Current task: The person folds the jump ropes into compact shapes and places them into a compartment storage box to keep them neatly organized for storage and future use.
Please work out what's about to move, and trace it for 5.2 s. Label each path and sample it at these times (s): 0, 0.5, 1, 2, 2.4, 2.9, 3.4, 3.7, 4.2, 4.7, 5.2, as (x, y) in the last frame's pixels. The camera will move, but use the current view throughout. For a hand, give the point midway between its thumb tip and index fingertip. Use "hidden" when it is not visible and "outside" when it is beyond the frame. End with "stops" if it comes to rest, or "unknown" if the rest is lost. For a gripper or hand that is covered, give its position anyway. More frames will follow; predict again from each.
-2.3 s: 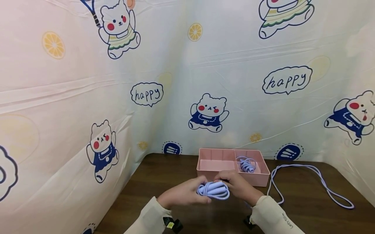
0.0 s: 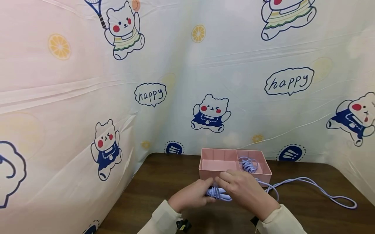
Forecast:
light blue jump rope: (217, 193) (221, 192) (211, 175) (197, 161) (194, 158) (202, 175) (214, 192) (216, 200) (212, 191) (198, 165) (196, 158)
left hand: (211, 195) (212, 195) (203, 178) (189, 161) (187, 161) (195, 176) (208, 196) (210, 202) (209, 191) (195, 165) (193, 159)
right hand: (213, 181) (215, 170) (208, 180) (210, 196) (218, 194) (220, 178) (216, 170) (215, 166) (212, 165) (209, 175) (208, 187)

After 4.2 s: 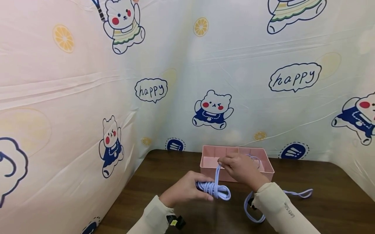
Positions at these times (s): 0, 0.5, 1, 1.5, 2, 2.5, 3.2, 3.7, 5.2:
light blue jump rope: (213, 190) (199, 163) (197, 157) (195, 154) (191, 151) (200, 159) (216, 179) (214, 177) (211, 166)
left hand: (209, 191) (195, 164) (194, 158) (191, 155) (185, 151) (195, 160) (212, 181) (209, 177) (199, 167)
right hand: (214, 164) (210, 174) (209, 186) (208, 190) (211, 187) (218, 174) (220, 154) (219, 158) (211, 190)

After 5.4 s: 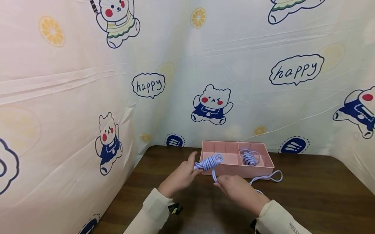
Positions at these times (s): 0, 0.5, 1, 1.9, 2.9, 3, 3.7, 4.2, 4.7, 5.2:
light blue jump rope: (210, 162) (211, 162) (212, 174) (221, 182) (216, 164) (214, 163) (211, 160) (208, 171) (217, 182) (220, 186)
left hand: (195, 162) (197, 168) (204, 176) (208, 186) (204, 168) (202, 165) (196, 163) (204, 175) (209, 181) (206, 186)
right hand: (211, 186) (208, 193) (211, 182) (215, 169) (202, 171) (202, 173) (207, 185) (210, 176) (207, 177) (204, 176)

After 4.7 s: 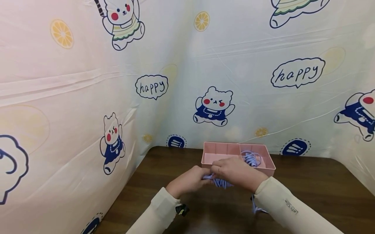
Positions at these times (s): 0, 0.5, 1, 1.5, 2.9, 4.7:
light blue jump rope: (219, 182) (222, 186) (222, 180) (218, 170) (216, 164) (224, 166)
left hand: (211, 181) (208, 186) (207, 182) (205, 173) (204, 165) (208, 168)

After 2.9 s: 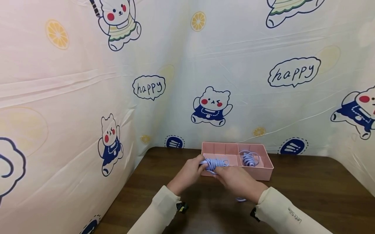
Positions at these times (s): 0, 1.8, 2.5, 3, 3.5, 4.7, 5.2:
light blue jump rope: (214, 164) (222, 166) (208, 149) (202, 147) (213, 162) (228, 178) (215, 158)
left hand: (202, 165) (206, 168) (192, 152) (186, 150) (199, 164) (210, 175) (200, 160)

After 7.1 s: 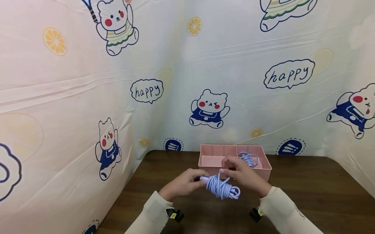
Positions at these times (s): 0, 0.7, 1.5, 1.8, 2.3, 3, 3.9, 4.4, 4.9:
light blue jump rope: (220, 188) (215, 167) (214, 158) (215, 158) (219, 154) (218, 144) (215, 158) stops
left hand: (204, 183) (202, 169) (204, 166) (206, 169) (201, 167) (195, 161) stops
right hand: (216, 170) (216, 165) (213, 159) (215, 157) (218, 151) (217, 141) (212, 153) stops

